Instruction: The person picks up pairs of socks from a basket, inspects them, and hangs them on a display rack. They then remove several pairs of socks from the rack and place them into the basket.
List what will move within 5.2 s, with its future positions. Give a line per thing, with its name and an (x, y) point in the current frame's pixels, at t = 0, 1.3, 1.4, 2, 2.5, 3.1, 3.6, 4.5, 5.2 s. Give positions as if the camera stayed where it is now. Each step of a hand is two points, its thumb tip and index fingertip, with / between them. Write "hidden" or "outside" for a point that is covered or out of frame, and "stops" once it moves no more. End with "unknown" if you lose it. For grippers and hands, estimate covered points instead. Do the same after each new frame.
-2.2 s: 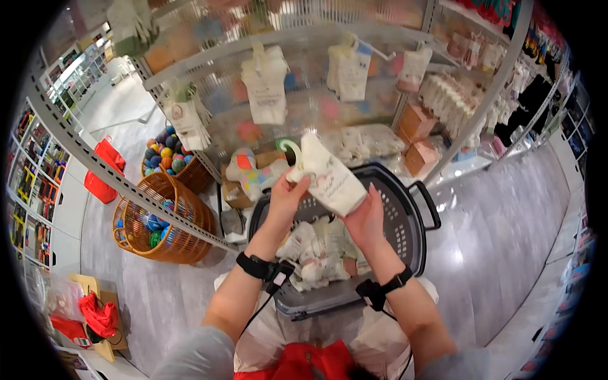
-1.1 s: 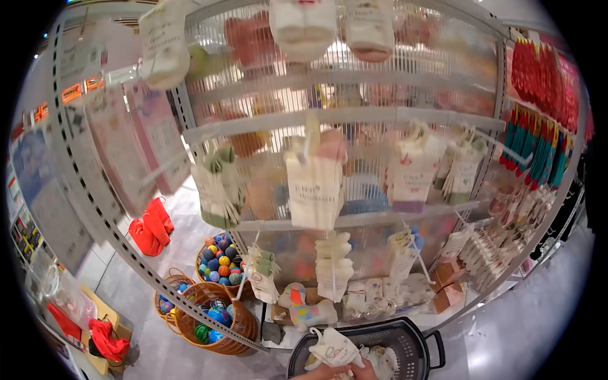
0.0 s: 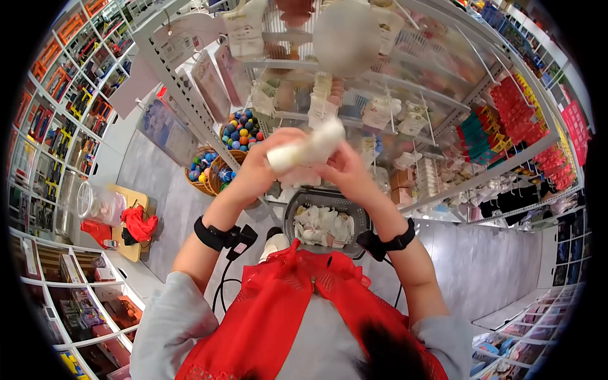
white socks with printed label: (304, 150) (258, 30) (257, 28) (254, 21) (254, 21) hidden hidden hidden hidden
left hand: (300, 168)/(305, 145) (228, 30)/(221, 17) (230, 27)/(224, 15) (245, 29)/(232, 20) (292, 136)/(292, 117) (301, 177)/(306, 173) (240, 305)/(246, 306) (219, 344)/(222, 344) (223, 346)/(226, 347)
right hand: (316, 170)/(314, 140) (248, 27)/(260, 19) (249, 28)/(261, 21) (257, 59)/(268, 42) (357, 165)/(359, 155) (352, 202)/(349, 200) (305, 333)/(302, 328) (283, 351)/(279, 346) (305, 367)/(304, 364)

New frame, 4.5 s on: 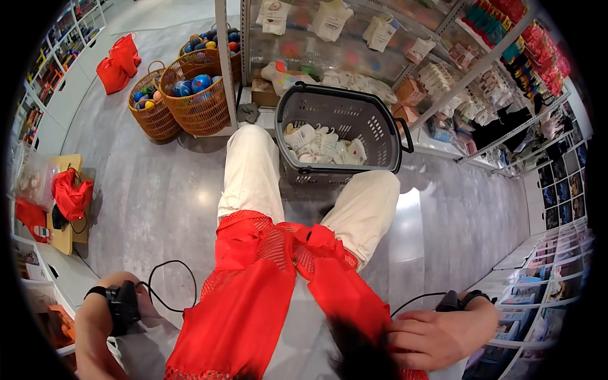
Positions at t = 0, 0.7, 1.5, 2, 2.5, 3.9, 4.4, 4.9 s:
white socks with circle pattern: hidden hidden (320, 125) (314, 134) (352, 95) (362, 81) (360, 80) (352, 67)
left hand: outside outside (337, 107)/(333, 110) (315, 136)/(313, 132) (341, 82)/(343, 87) (357, 77)/(357, 75) (357, 80)/(357, 78) (345, 66)/(349, 68)
right hand: (411, 358)/(393, 353) (491, 352)/(488, 349) (407, 112)/(404, 111) (392, 95)/(390, 98) (367, 98)/(367, 101) (367, 83)/(364, 81) (368, 83)/(365, 84) (359, 88)/(364, 74)

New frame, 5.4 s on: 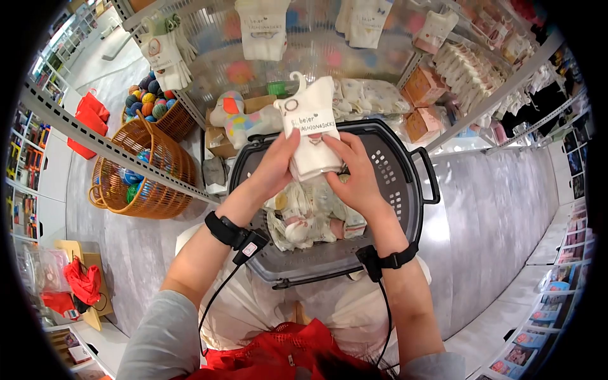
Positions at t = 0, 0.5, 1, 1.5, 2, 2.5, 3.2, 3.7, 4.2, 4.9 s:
white socks with circle pattern: (310, 128) (343, 152) (327, 123) (314, 136) (311, 156) (318, 164) (325, 172) (326, 166) (337, 165) (328, 143)
left hand: (296, 131)/(311, 127) (325, 175)/(333, 156) (304, 164)/(321, 131) (313, 147)/(322, 141) (312, 150)/(313, 145) (315, 155)/(319, 151) (313, 150)/(320, 149) (315, 151)/(321, 151) (328, 165)/(328, 158) (321, 158)/(319, 146)
right hand: (332, 171)/(328, 140) (374, 141)/(360, 141) (374, 147)/(345, 140) (334, 168)/(338, 148) (319, 172)/(321, 164) (316, 168)/(317, 160) (332, 160)/(326, 162) (337, 157)/(336, 159) (353, 152)/(347, 150) (331, 164)/(332, 156)

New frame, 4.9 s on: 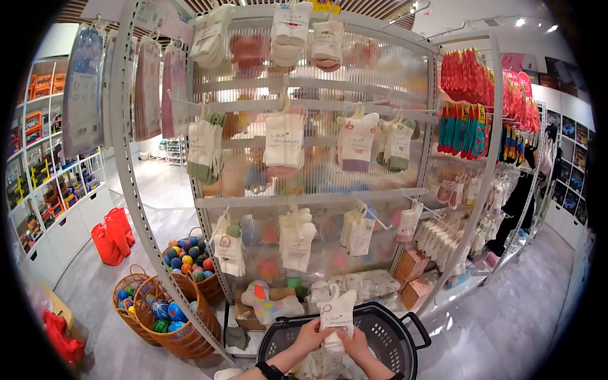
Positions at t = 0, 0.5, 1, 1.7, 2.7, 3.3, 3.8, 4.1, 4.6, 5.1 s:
white socks with circle pattern: (336, 320) (372, 295) (409, 54) (382, 33) hidden hidden hidden hidden hidden hidden
white and purple socks with pink bows: hidden hidden hidden hidden (330, 345) outside (358, 370) (356, 377) (332, 359) (330, 325)
left hand: (332, 329)/(330, 322) (320, 345)/(321, 349) (302, 318)/(312, 324) (202, 227)/(216, 243) (307, 313)/(305, 312) outside (348, 354)/(349, 342) (335, 373)/(334, 358) (327, 342)/(334, 340) (313, 314)/(327, 317)
right hand: (339, 332)/(339, 328) (365, 313)/(366, 304) (415, 48)/(410, 49) (392, 50)/(390, 53) (392, 301)/(389, 300) (407, 334)/(400, 334) (378, 364)/(373, 353) (348, 374)/(355, 357) (341, 364)/(352, 344) (333, 336)/(331, 331)

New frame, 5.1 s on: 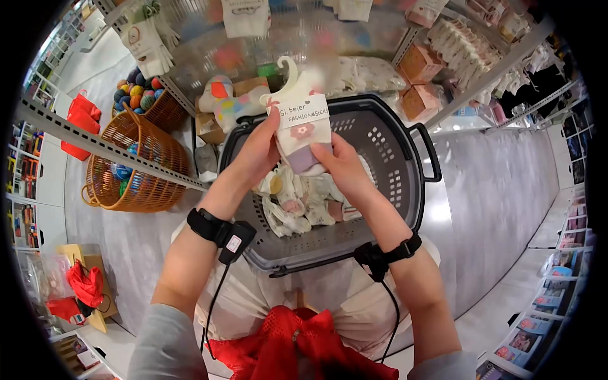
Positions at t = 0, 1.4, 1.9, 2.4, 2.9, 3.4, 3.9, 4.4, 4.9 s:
white and purple socks with pink bows: (302, 126) (318, 147) (314, 176) (306, 159) (302, 127) (327, 142) hidden hidden hidden
left hand: (273, 106)/(301, 110) (305, 143)/(307, 137) (315, 156)/(307, 148) (303, 137)/(300, 134) (271, 102)/(286, 97) (317, 140)/(317, 127) (306, 114)/(319, 105) (321, 127)/(333, 123) (317, 179)/(311, 169)
right hand: (313, 146)/(309, 136) (347, 134)/(339, 135) (311, 159)/(315, 147) (312, 162)/(312, 144) (327, 133)/(319, 133) (334, 147)/(335, 132) unknown

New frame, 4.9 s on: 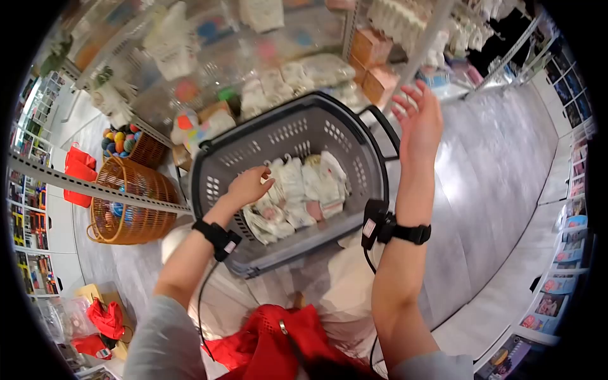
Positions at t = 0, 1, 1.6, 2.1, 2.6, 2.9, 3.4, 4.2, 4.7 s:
white socks with blue drawing: (326, 188) (323, 177) (235, 125) (242, 128) (257, 122) (250, 125) (219, 55) (182, 57) (182, 57)
left hand: (272, 182)/(267, 174) (306, 179)/(306, 164) (245, 150)/(235, 122) (225, 119)/(238, 117) (245, 120)/(252, 124) (238, 124)/(242, 122) (197, 122)/(195, 111) (211, 126)/(210, 116) (320, 176)/(326, 170)
right hand: (428, 90)/(415, 82) (361, 124)/(365, 116) (246, 156)/(239, 129) (254, 133)/(250, 126) (269, 117)/(261, 120) (284, 108)/(259, 116) (219, 48)/(223, 40) (268, 94)/(275, 87) (389, 103)/(383, 100)

